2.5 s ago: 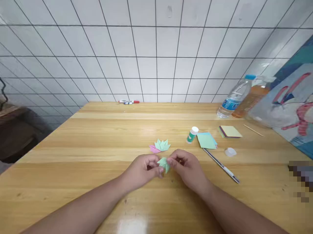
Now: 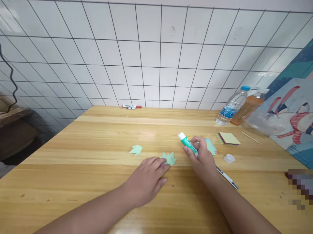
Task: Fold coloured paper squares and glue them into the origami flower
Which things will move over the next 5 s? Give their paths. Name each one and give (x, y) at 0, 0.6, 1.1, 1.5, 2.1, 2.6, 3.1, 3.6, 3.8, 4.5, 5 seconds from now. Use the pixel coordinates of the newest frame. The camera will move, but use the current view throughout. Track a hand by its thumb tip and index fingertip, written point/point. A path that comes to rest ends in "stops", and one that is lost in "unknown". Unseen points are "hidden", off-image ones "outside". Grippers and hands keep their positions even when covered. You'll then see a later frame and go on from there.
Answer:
green and pink origami flower: (168, 159) (170, 164) (169, 165) (170, 165) (170, 165) (171, 164) (171, 166) (170, 166) (169, 166) (170, 165) (165, 158)
green and white glue stick: (188, 144) (184, 162) (181, 162) (180, 161) (180, 159) (182, 157) (185, 159) (181, 162) (181, 162) (196, 142) (202, 136)
left hand: (165, 179)/(172, 167) (169, 191)/(175, 173) (170, 194)/(175, 173) (171, 193)/(175, 175) (171, 194)/(175, 175) (170, 194)/(175, 175) (171, 194)/(173, 175) (170, 193)/(173, 177) (170, 193)/(173, 177) (166, 180)/(172, 171) (161, 166)/(165, 159)
right hand: (186, 147)/(188, 140) (178, 157)/(183, 160) (173, 160)/(179, 163) (173, 160)/(179, 162) (173, 158)/(179, 160) (175, 156)/(180, 155) (180, 155)/(183, 157) (173, 159)/(178, 161) (174, 161)/(178, 163) (197, 145)/(202, 142) (203, 138)/(201, 133)

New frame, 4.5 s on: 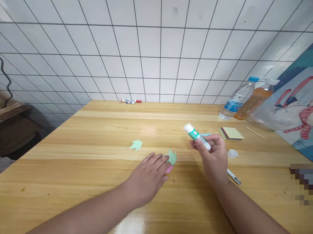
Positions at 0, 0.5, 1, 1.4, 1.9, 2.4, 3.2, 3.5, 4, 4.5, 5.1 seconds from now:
small folded green paper petal: (136, 145) (136, 145) (136, 145) (136, 146) (146, 149) (148, 148) (151, 153) (161, 155) (178, 154) (177, 153) (174, 160)
green and pink origami flower: (171, 160) (165, 153) (163, 154) (163, 154) (163, 154) (163, 154) (163, 154) (164, 157) (166, 153) (167, 161) (166, 165)
green and white glue stick: (198, 137) (205, 131) (197, 135) stops
left hand: (166, 175)/(172, 166) (162, 161)/(165, 154) (146, 149)/(143, 135) (137, 149)/(133, 144) (140, 149)/(141, 148) (146, 150)/(143, 145) (147, 146)/(147, 149) (154, 164)/(158, 164) (161, 171)/(169, 158) (165, 186)/(170, 169) (164, 186)/(171, 167)
right hand: (199, 140)/(204, 137) (205, 133)/(203, 128) (196, 139)/(196, 136) (203, 141)/(215, 122) (196, 148)/(193, 136) (189, 150)/(182, 139) (188, 150)/(180, 142) (167, 175)/(163, 153) (181, 150)/(177, 150) (178, 152)/(180, 153) (179, 157)/(178, 153)

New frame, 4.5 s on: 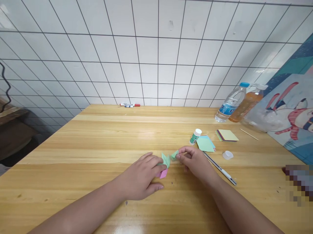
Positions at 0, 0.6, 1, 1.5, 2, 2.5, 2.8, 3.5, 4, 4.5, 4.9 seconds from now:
small folded green paper petal: (175, 155) (172, 162) (170, 163) (171, 164) (170, 163) (170, 164) (170, 163) (169, 164) (170, 164) (170, 163) (167, 156)
green and pink origami flower: (165, 164) (165, 167) (163, 166) (165, 166) (164, 166) (164, 165) (164, 165) (164, 166) (164, 166) (164, 164) (159, 157)
left hand: (163, 188)/(168, 171) (163, 189)/(169, 170) (163, 188)/(167, 173) (163, 190)/(169, 174) (164, 192)/(170, 173) (164, 190)/(172, 173) (164, 192)/(169, 174) (164, 189)/(170, 179) (164, 188)/(171, 177) (163, 181)/(170, 172) (154, 158)/(158, 150)
right hand: (176, 155)/(178, 156) (177, 159)/(176, 155) (177, 159)/(174, 157) (178, 161)/(172, 161) (178, 162)/(174, 163) (177, 162)/(173, 163) (176, 161)/(171, 162) (171, 161)/(171, 160) (169, 158)/(175, 159) (171, 151)/(176, 160) (174, 154)/(172, 151)

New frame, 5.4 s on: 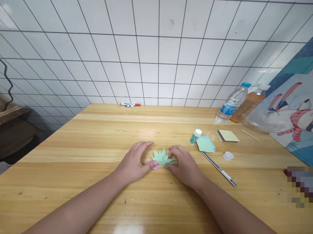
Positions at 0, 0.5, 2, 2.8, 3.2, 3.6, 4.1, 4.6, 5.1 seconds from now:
small folded green paper petal: (169, 161) (166, 165) (161, 167) (165, 165) (165, 166) (168, 155) (165, 151) (164, 149) (168, 155)
green and pink origami flower: (160, 159) (157, 161) (154, 166) (155, 163) (155, 166) (160, 154) (154, 152) (153, 153) (155, 157)
left hand: (156, 162)/(153, 144) (159, 170)/(158, 149) (158, 168)/(161, 152) (156, 166)/(159, 148) (158, 169)/(157, 145) (159, 167)/(157, 149) (156, 156)/(150, 155) (153, 155)/(149, 154) (154, 157)/(151, 157)
right hand: (168, 165)/(170, 159) (170, 166)/(167, 164) (165, 165)/(160, 172) (164, 168)/(159, 162) (166, 167)/(162, 166) (169, 157)/(171, 157) (166, 162)/(167, 146) (167, 163)/(169, 144) (169, 159)/(167, 152)

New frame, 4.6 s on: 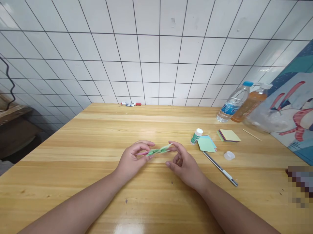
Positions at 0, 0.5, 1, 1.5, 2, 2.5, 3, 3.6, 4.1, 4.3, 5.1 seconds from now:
small folded green paper petal: (165, 149) (169, 155) (170, 153) (174, 154) (170, 160) (167, 161) (164, 168) stops
green and pink origami flower: (154, 152) (156, 157) (161, 147) (166, 150) (164, 160) (159, 159) (158, 164) stops
green and white glue stick: (197, 136) (197, 136) (197, 136) (197, 136) (197, 136) (197, 136) (197, 136) (197, 136) (190, 138) (189, 139) (179, 150)
black and white pen: (221, 169) (221, 169) (221, 169) (221, 169) (221, 169) (221, 169) (221, 169) (221, 169) (221, 169) (227, 167) (225, 166)
stack of green and blue paper squares: (207, 144) (207, 144) (207, 144) (207, 144) (207, 144) (207, 144) (207, 144) (207, 144) (207, 144) (199, 141) (204, 145)
left hand: (154, 155)/(150, 153) (155, 157)/(152, 157) (155, 154)/(156, 147) (154, 157)/(157, 144) (160, 171)/(163, 169) (160, 165)/(165, 153) (158, 168)/(163, 161) (157, 167)/(159, 166) stops
right hand: (168, 162)/(170, 143) (170, 159)/(168, 151) (172, 154)/(171, 155) (179, 151)/(178, 145) (177, 162)/(169, 152) (172, 164)/(164, 161) (171, 168)/(166, 163) (205, 146)/(224, 135) unknown

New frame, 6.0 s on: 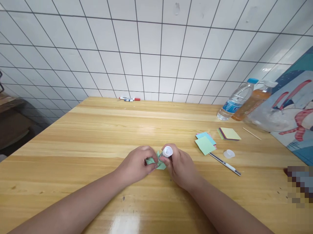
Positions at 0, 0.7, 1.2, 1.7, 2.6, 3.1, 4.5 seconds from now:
small folded green paper petal: (162, 166) (162, 167) (163, 166) (163, 166) (163, 166) (164, 166) (162, 145)
green and pink origami flower: (157, 161) (157, 162) (158, 161) (159, 161) (161, 160) (161, 160) (157, 143)
green and white glue stick: (165, 153) (165, 152) (178, 143) (187, 140) (189, 139) (188, 139) (206, 130)
left hand: (153, 163)/(157, 163) (155, 163)/(158, 162) (155, 165)/(155, 164) (155, 164)/(160, 164) (155, 168)/(162, 167) (161, 174)/(161, 169) (153, 158)/(158, 155)
right hand: (163, 156)/(164, 153) (160, 155)/(164, 153) (176, 142)/(178, 140) (191, 137)/(188, 137) (193, 136)/(189, 137) (193, 136)/(189, 137) (201, 133)/(202, 127)

